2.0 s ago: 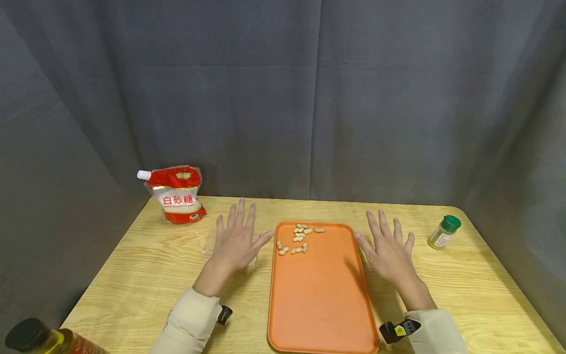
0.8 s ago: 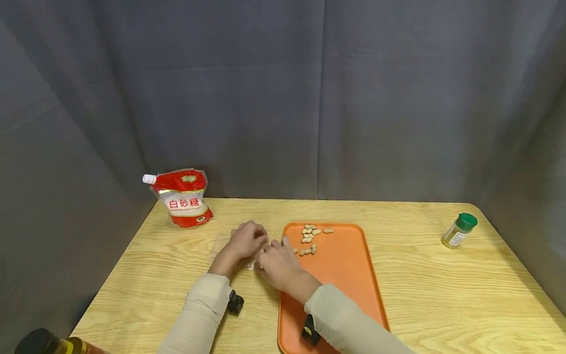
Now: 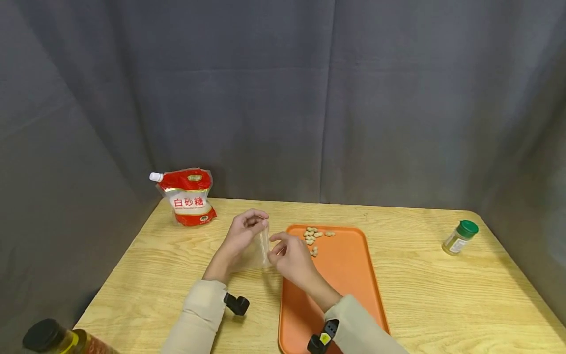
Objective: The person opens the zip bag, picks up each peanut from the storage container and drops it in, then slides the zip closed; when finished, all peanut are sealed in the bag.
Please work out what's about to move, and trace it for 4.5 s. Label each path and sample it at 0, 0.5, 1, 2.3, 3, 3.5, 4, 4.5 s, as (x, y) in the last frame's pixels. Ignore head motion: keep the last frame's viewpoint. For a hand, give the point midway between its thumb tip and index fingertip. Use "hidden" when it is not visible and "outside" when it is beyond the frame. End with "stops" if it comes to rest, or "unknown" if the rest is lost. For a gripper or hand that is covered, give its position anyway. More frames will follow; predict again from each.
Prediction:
clear plastic zip bag: (252, 248) (259, 252) (265, 249) (269, 247) stops
left hand: (270, 218) (272, 215) (274, 225) (275, 231) (274, 235) (273, 236) (268, 236) (259, 234)
right hand: (271, 243) (277, 242) (280, 241) (273, 235) (277, 239) (278, 239) (282, 235) (289, 234)

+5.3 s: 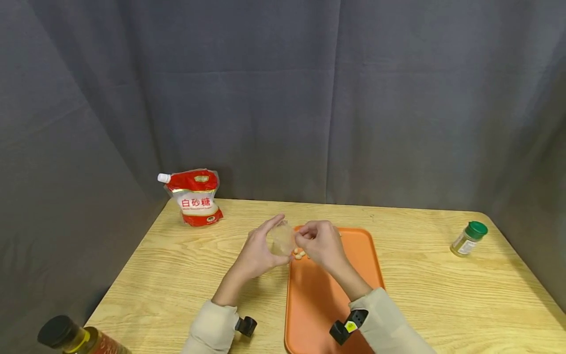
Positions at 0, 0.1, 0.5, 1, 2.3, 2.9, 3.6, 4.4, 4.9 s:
peanut in shell: hidden hidden hidden (321, 253) (319, 232) (282, 220) (269, 228) hidden hidden
left hand: (290, 232) (288, 232) (287, 234) (282, 234) (279, 235) stops
right hand: (298, 234) (300, 234) (300, 232) (318, 236) (318, 228) (283, 218) (274, 222) (303, 237) (306, 251)

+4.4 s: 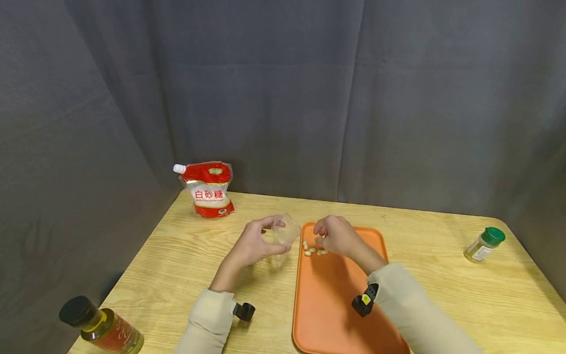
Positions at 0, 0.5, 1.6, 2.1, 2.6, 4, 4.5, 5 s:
peanut in shell: (321, 252) (318, 253) (303, 218) (283, 222) (284, 222) hidden hidden hidden
peanut in shell: (310, 252) (310, 252) (310, 252) (310, 252) (310, 252) (306, 253) (307, 244) (300, 223)
right hand: (314, 234) (316, 248) (302, 217) (286, 220) (282, 222) (305, 250) (307, 242) (298, 224)

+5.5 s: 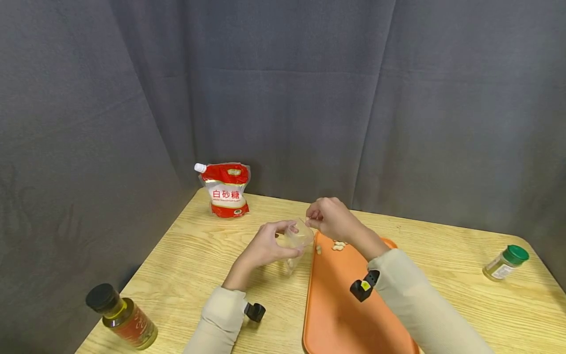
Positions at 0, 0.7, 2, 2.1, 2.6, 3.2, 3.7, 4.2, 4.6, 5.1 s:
peanut in shell: (319, 250) (319, 250) (318, 248) (317, 247) (316, 246) (317, 246) (325, 221) (310, 214) (305, 215) (304, 215)
right hand: (306, 219) (298, 223) (318, 242) (321, 243) (320, 242) (317, 246) (319, 225) (305, 219) stops

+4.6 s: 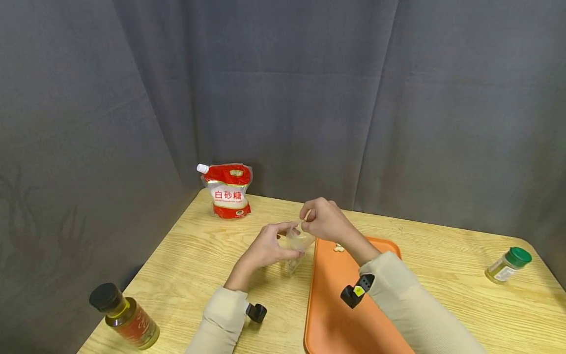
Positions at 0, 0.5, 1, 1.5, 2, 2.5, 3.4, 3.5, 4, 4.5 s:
peanut in shell: (339, 249) (339, 249) (339, 249) (338, 249) (339, 248) (339, 241) (305, 223) (304, 223) (300, 222) hidden
right hand: (302, 220) (302, 220) (324, 225) (336, 245) (340, 245) (339, 237) (304, 221) (304, 220) (301, 220) (315, 218)

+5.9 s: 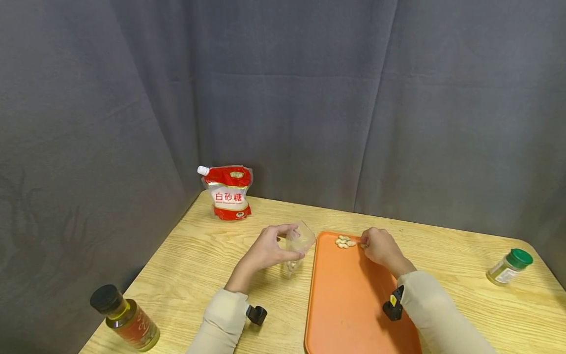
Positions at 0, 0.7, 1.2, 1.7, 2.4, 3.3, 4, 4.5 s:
peanut in shell: (362, 244) (341, 218) (310, 223) (303, 227) hidden hidden hidden hidden
peanut in shell: (342, 246) (342, 246) (342, 246) (342, 246) (342, 246) (340, 245) (337, 227) (313, 225)
right hand: (359, 243) (339, 218) (309, 222) (305, 225) (336, 226) (341, 245) (337, 227) (313, 223)

